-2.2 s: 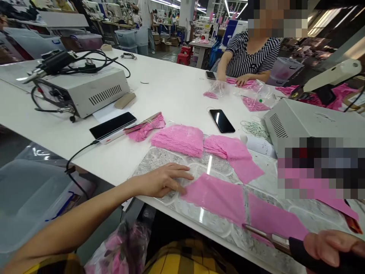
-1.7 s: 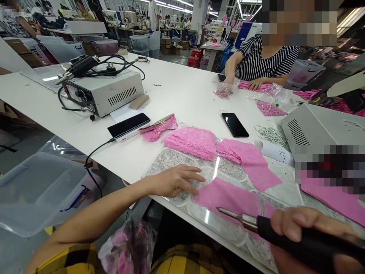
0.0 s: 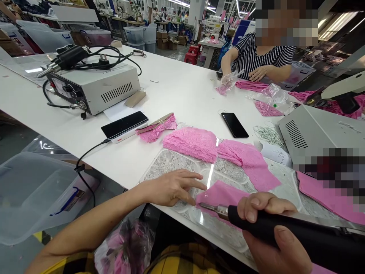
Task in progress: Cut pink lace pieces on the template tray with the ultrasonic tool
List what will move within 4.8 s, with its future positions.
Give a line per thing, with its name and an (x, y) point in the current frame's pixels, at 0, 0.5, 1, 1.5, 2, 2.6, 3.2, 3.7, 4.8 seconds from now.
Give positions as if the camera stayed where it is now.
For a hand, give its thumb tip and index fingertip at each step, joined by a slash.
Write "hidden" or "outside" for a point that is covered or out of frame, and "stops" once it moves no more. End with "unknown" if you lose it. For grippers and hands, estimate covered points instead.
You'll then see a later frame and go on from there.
black-handled ultrasonic tool: (299, 236) (295, 231) (292, 226) (305, 226) (337, 218) outside outside outside outside
left hand: (187, 193)/(193, 208) (188, 194)/(195, 207) (187, 194)/(196, 205) (185, 193)/(197, 204) (199, 209)/(212, 200) (224, 181)/(216, 180) (222, 185)/(219, 184) (246, 191)/(244, 192) (220, 202)/(220, 204)
right hand: (280, 225)/(271, 214) (276, 222)/(266, 211) (274, 219)/(266, 207) (281, 215)/(276, 206) (297, 195)/(297, 189) outside/(361, 217) outside outside outside

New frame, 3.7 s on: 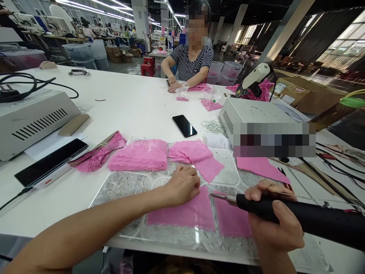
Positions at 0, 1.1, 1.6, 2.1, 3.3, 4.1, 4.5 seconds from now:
black-handled ultrasonic tool: (297, 217) (304, 238) hidden hidden (211, 190) (206, 193) (203, 196)
left hand: (197, 189)/(195, 190) (165, 214)/(167, 215) (147, 227)/(152, 224) (153, 218)/(164, 213) (145, 226)/(148, 227) (142, 230)/(147, 230) (143, 231)/(145, 233)
right hand: (274, 203)/(270, 192) (298, 238)/(280, 218) unknown

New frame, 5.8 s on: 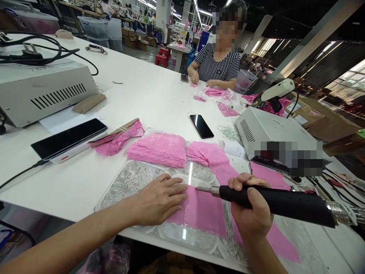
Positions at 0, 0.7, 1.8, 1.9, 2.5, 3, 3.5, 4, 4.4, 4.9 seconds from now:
black-handled ultrasonic tool: (274, 202) (300, 212) (317, 215) (314, 215) (316, 215) (322, 224) (321, 225) (340, 238) (341, 243) (361, 245)
left hand: (183, 207)/(190, 197) (182, 208)/(189, 198) (179, 207)/(189, 198) (179, 207)/(189, 198) stops
right hand: (249, 189)/(250, 186) (274, 195)/(273, 193) (291, 199)/(289, 196) (288, 199)/(286, 197) (289, 200)/(287, 197) (294, 208)/(292, 203) (293, 210)/(291, 205) (305, 219)/(301, 213) (306, 226)/(301, 220) (322, 224)/(319, 218)

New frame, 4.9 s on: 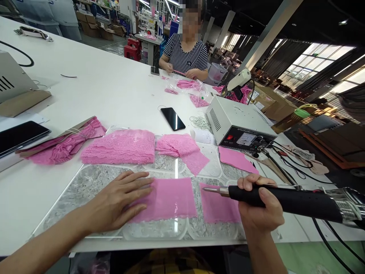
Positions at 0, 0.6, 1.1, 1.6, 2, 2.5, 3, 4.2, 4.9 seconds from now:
black-handled ultrasonic tool: (282, 200) (283, 192) (277, 188) (277, 187) (276, 186) (281, 188) (278, 188) (279, 190) (296, 197)
left hand: (143, 204)/(155, 192) (213, 227)/(208, 207) (213, 226)/(211, 201) (214, 224)/(213, 202) (215, 225)/(213, 201) (216, 228)/(214, 210) (216, 228)/(213, 212) (212, 239)/(210, 224) (212, 228)/(210, 200)
right hand: (260, 190)/(258, 186) (261, 183)/(259, 179) (257, 180)/(255, 175) (256, 179)/(254, 174) (255, 178)/(253, 174) (262, 182)/(258, 177) (261, 185)/(257, 180) (264, 191)/(258, 187) (274, 189)/(272, 184)

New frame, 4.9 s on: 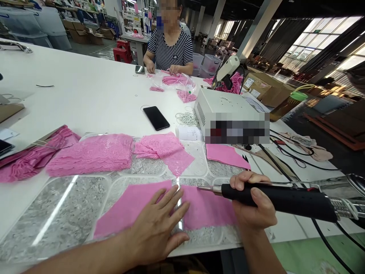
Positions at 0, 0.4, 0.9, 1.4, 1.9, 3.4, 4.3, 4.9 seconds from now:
black-handled ultrasonic tool: (277, 199) (272, 197) (294, 205) (290, 202) (309, 209) (322, 221) (346, 240) (350, 238)
left hand: (189, 236)/(190, 204) (189, 235)/(190, 205) (185, 230)/(191, 204) (184, 230)/(191, 204) (183, 229)/(191, 204) (183, 223)/(192, 202) (185, 225)/(191, 202) (184, 228)/(193, 202)
right hand: (254, 190)/(252, 184) (248, 188)/(247, 185) (272, 194)/(270, 189) (265, 192)/(264, 188) (284, 197)/(283, 194) (293, 205)/(291, 202) (315, 222)/(311, 215) (318, 221)/(315, 215)

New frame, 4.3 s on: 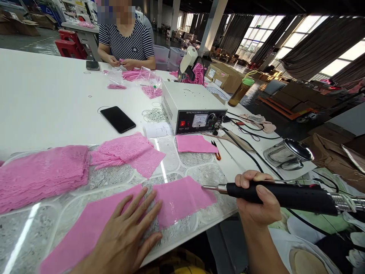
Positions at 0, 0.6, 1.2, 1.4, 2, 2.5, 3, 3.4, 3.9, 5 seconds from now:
black-handled ultrasonic tool: (278, 196) (280, 194) (297, 205) (297, 204) (293, 206) (272, 217) (247, 230) (247, 230) (247, 230) hidden
pink lace piece: (91, 225) (91, 225) (91, 225) (91, 225) (91, 225) (91, 225) (91, 225) (91, 225) (91, 225) outside
pink lace piece: (181, 199) (181, 199) (181, 199) (181, 199) (181, 199) (177, 191) (120, 224) (107, 233) (116, 226) (35, 157)
left hand: (158, 229)/(163, 203) (159, 232)/(164, 203) (158, 232)/(164, 202) (158, 232)/(163, 202) (179, 254)/(180, 248) (214, 200)/(214, 202) (72, 221)/(72, 224) (49, 265)/(53, 266) outside outside
right hand: (259, 188)/(257, 184) (261, 186)/(259, 182) (276, 195)/(272, 191) (275, 196)/(271, 192) (284, 197)/(289, 196) unknown

